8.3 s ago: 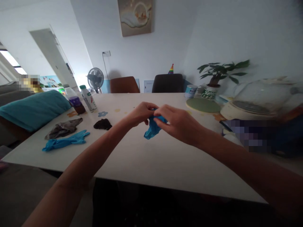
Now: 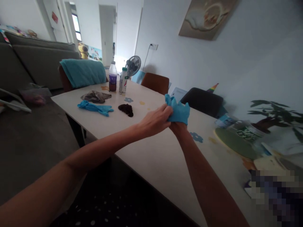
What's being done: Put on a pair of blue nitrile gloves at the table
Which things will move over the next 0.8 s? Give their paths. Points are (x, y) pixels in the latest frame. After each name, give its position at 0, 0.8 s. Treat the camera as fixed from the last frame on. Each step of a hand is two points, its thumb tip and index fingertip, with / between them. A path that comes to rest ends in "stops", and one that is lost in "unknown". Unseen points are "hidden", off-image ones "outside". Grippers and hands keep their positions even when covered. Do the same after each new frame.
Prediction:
blue nitrile glove: (178, 111) (179, 125)
left hand: (164, 121)/(168, 118) (168, 113)/(168, 114)

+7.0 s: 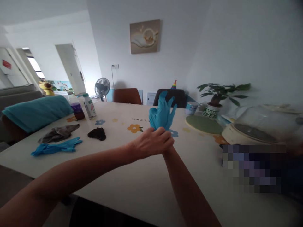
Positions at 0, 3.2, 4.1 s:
blue nitrile glove: (162, 115) (147, 126) (161, 121)
left hand: (164, 134)/(159, 139) (137, 115)/(138, 119) (155, 139)/(156, 136)

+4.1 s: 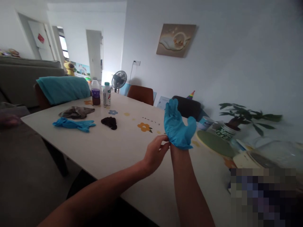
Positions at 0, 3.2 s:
blue nitrile glove: (74, 124) (96, 119)
left hand: (168, 144)/(169, 141) (101, 103)/(96, 106)

